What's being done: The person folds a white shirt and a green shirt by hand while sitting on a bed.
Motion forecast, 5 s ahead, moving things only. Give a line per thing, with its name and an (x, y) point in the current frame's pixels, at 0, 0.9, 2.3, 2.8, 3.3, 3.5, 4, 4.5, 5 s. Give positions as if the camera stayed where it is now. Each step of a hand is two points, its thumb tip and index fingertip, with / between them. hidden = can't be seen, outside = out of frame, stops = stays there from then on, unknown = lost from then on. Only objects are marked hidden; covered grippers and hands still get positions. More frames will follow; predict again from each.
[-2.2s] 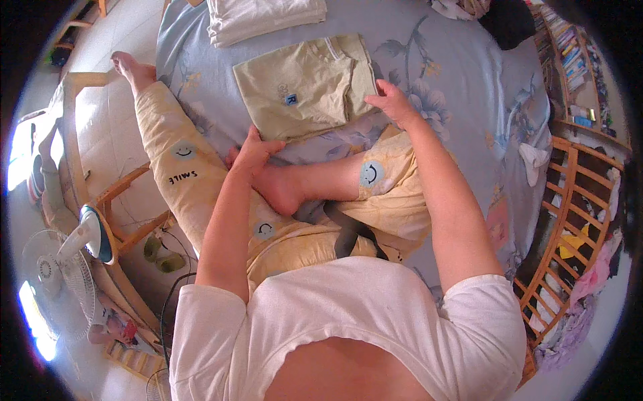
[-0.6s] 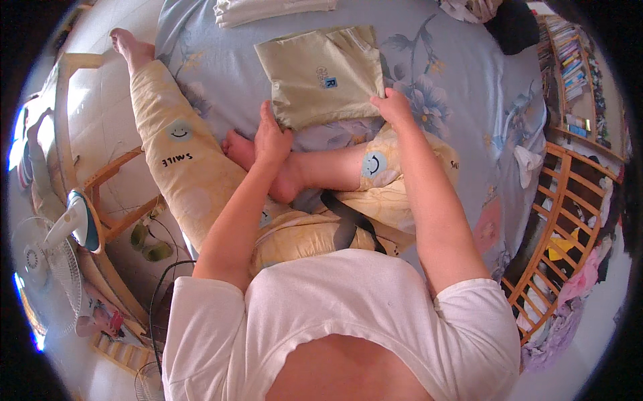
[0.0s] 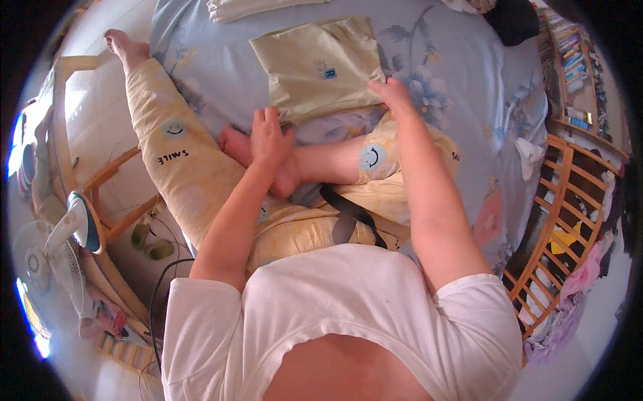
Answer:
left hand: (285, 125)/(279, 112) (294, 128)/(291, 114) (300, 121)/(297, 119) (303, 121)/(298, 120) (274, 45)/(267, 23) (280, 48)/(281, 32) (268, 48)/(263, 33) (290, 76)/(285, 52) (264, 38)/(262, 34)
right hand: (371, 82)/(377, 84) (370, 89)/(378, 94) (338, 35)/(334, 21) (324, 28)/(330, 22) (326, 26)/(334, 21) (331, 26)/(338, 21) (359, 10)/(362, 4) (351, 29)/(352, 20) (345, 30)/(347, 22)

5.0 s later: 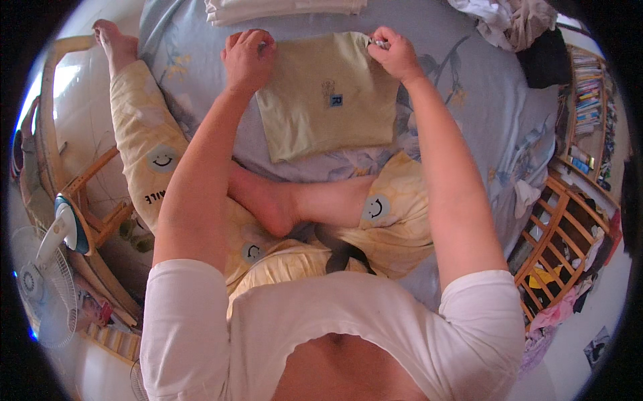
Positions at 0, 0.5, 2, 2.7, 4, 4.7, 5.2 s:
left hand: (272, 46)/(270, 40) (260, 51)/(255, 42) (296, 151)/(301, 130) (288, 155)/(294, 143) (285, 156)/(274, 118) (300, 139)/(293, 143) (306, 149)/(297, 152)
right hand: (367, 48)/(371, 38) (379, 31)/(392, 22) (379, 120)/(385, 126) (388, 126)/(396, 125) (350, 63)/(350, 39) (264, 78)/(281, 75) (265, 82)/(279, 76)

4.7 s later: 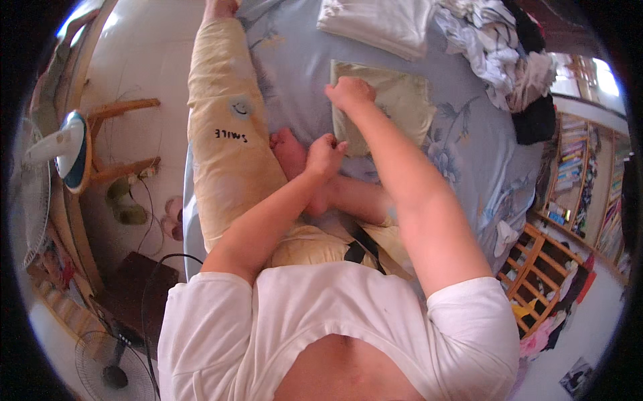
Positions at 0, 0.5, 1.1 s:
left hand: (345, 144)/(335, 147) (350, 152)/(339, 153) (364, 147)/(359, 141)
right hand: (332, 86)/(342, 89) (330, 89)/(339, 90) (355, 116)/(355, 110)

